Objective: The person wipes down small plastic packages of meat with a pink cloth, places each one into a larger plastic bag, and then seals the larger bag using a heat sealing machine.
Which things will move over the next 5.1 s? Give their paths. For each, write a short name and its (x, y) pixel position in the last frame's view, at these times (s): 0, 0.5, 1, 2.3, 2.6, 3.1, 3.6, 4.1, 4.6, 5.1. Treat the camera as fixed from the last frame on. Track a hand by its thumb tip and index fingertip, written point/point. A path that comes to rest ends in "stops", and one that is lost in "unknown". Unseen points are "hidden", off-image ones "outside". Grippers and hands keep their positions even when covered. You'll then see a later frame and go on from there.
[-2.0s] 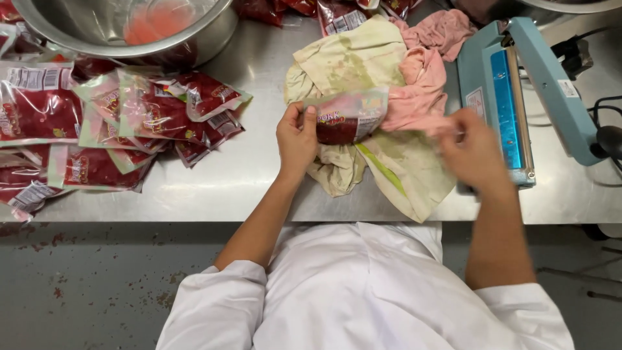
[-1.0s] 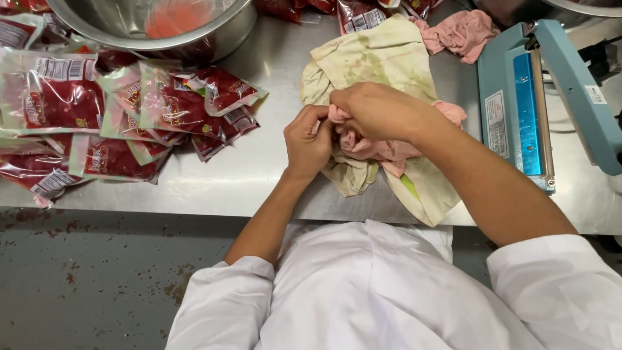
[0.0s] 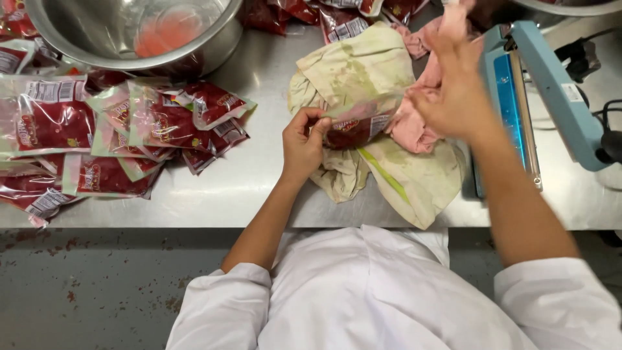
red meat pouch: (356, 124) (361, 124) (363, 132) (498, 112) (501, 105) (489, 104) stops
pink cloth: (428, 102) (431, 83) stops
left hand: (327, 119)/(327, 118) (327, 112)/(330, 128) (329, 127)/(328, 146) (486, 105)/(474, 107) (496, 94)/(473, 98) (490, 96)/(465, 97) (477, 91)/(474, 95) (477, 90)/(472, 97) (473, 89)/(471, 98) (467, 88)/(468, 97)
right hand: (404, 93)/(420, 32) (396, 103)/(392, 107) (394, 119)/(391, 99) (542, 117)/(554, 118) (553, 103)/(553, 97) (568, 148)/(569, 134) (561, 157)/(561, 144) stops

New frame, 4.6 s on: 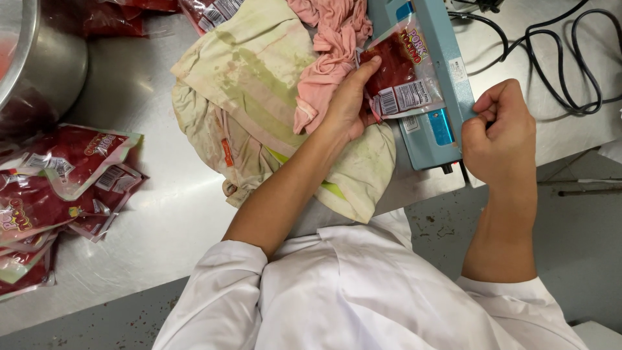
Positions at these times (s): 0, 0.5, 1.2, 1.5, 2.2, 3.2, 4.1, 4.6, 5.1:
red meat pouch: (401, 70) (402, 69) (401, 70) (400, 69) (398, 70) (400, 68) (388, 57) (279, 127) (266, 128)
left hand: (381, 58)/(383, 65) (375, 57)/(380, 65) (385, 61)/(383, 61) (386, 61)/(381, 59) (382, 60)/(377, 55) (381, 60)/(375, 53) (378, 57)/(367, 49) (267, 128)/(262, 96) (231, 117)/(244, 108)
right hand: (483, 126)/(481, 113) (483, 125)/(480, 113) (483, 122)/(480, 114) (477, 119)/(476, 110) (478, 120)/(477, 111) (477, 121)/(474, 113) (535, 74)/(543, 58) (305, 117)/(287, 105) (294, 101)/(293, 110)

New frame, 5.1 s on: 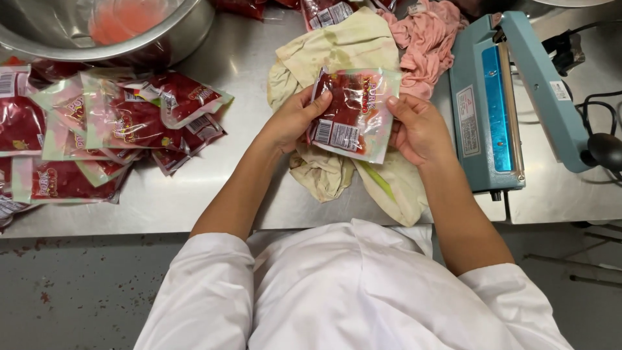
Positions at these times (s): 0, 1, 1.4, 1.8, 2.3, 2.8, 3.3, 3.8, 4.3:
red meat pouch: (354, 114) (352, 112) (350, 111) (349, 112) (346, 110) (339, 107) (336, 108) (340, 96) (338, 102)
pink cloth: (420, 63) (420, 63) (420, 63) (420, 63) (420, 63) (409, 94) (405, 92) (433, 99) (433, 99)
left hand: (332, 95)/(338, 94) (356, 121)/(356, 86) (353, 129)/(359, 90) (354, 135)/(360, 96) (369, 155)/(362, 96) (357, 156)/(355, 138) (351, 163)/(353, 143) (348, 114)/(347, 119) (305, 89)/(315, 96)
right hand: (386, 97)/(382, 104) (372, 108)/(370, 117) (374, 109)/(371, 117) (377, 109)/(372, 118) (388, 113)/(381, 116) (411, 88)/(421, 77) (375, 106)/(372, 88) (376, 135)/(359, 101) (363, 149)/(402, 100)

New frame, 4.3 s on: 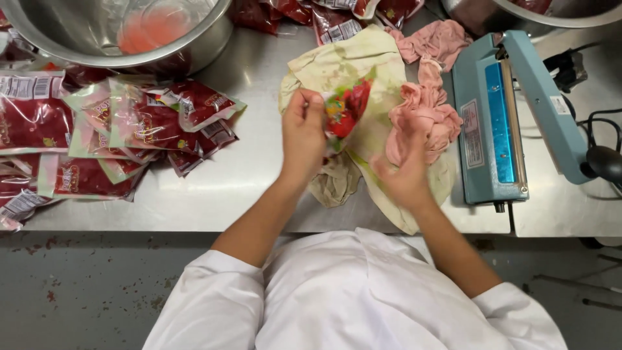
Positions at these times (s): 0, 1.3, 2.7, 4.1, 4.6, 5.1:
red meat pouch: (345, 112) (373, 141) (373, 143) outside outside outside
left hand: (315, 99)/(324, 105) (370, 145)/(364, 140) (382, 146)/(366, 137) outside outside outside
right hand: (368, 158)/(406, 112) (365, 155)/(371, 140) (370, 153)/(376, 135) (416, 166)/(408, 154) (422, 167)/(412, 157) (420, 173)/(412, 160)

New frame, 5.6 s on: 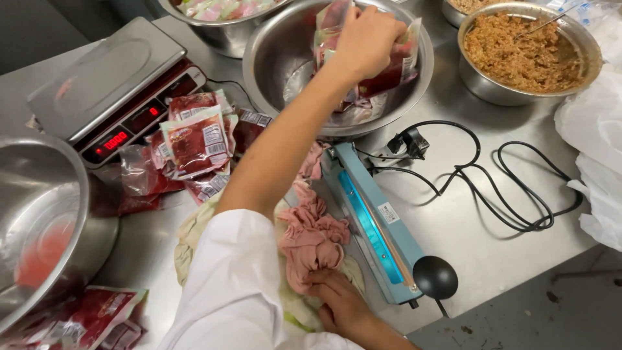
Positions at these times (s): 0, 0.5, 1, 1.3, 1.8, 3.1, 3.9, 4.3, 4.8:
red meat pouch: (391, 64) (261, 219) (254, 248) (255, 254) (257, 261) (260, 255) (245, 244) (233, 247) (253, 253)
left hand: (379, 45)/(389, 51) (252, 201)/(251, 201) (223, 250)/(223, 245) (213, 254)/(220, 253) (257, 277)/(244, 252) (259, 276)/(245, 263) (235, 267)/(225, 257) (218, 271)/(210, 256) (242, 273)/(228, 253)
right hand: (326, 302)/(308, 293) (299, 228)/(309, 199) (283, 235)/(277, 236) (285, 234)/(278, 237) (263, 282)/(263, 256) (257, 275)/(259, 254) (264, 265)/(274, 249) (275, 267)/(279, 260) (274, 243)/(273, 243)

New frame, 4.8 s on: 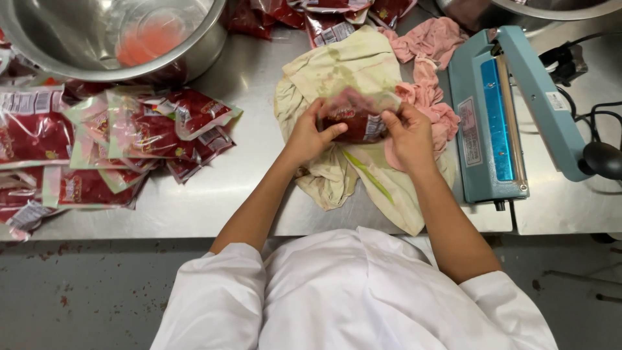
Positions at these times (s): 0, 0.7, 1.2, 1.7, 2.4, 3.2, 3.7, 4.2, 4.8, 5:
red meat pouch: (358, 117) (359, 121) (359, 122) (358, 122) (358, 121) (345, 127) (362, 127) (353, 130) (343, 133) (352, 133)
pink cloth: (430, 109) (430, 109) (430, 109) (430, 109) (444, 100) (382, 138) (440, 131) (350, 156) (371, 153) (385, 150)
left hand: (347, 129)/(338, 106) (321, 106)/(332, 108) (316, 108)/(325, 116) (319, 111)/(323, 108) (322, 104)/(324, 106) (329, 112)/(331, 115) (328, 110)/(327, 109) (318, 114)/(322, 124) (330, 115)/(333, 121) (333, 116)/(335, 121)
right hand: (384, 113)/(385, 112) (396, 106)/(390, 100) (392, 114)/(387, 122) (403, 110)/(398, 115) (466, 76)/(488, 45) (363, 132)/(375, 113) (445, 143)/(452, 94) (327, 145)/(320, 105) (387, 137)/(364, 106) (407, 139)/(385, 108)

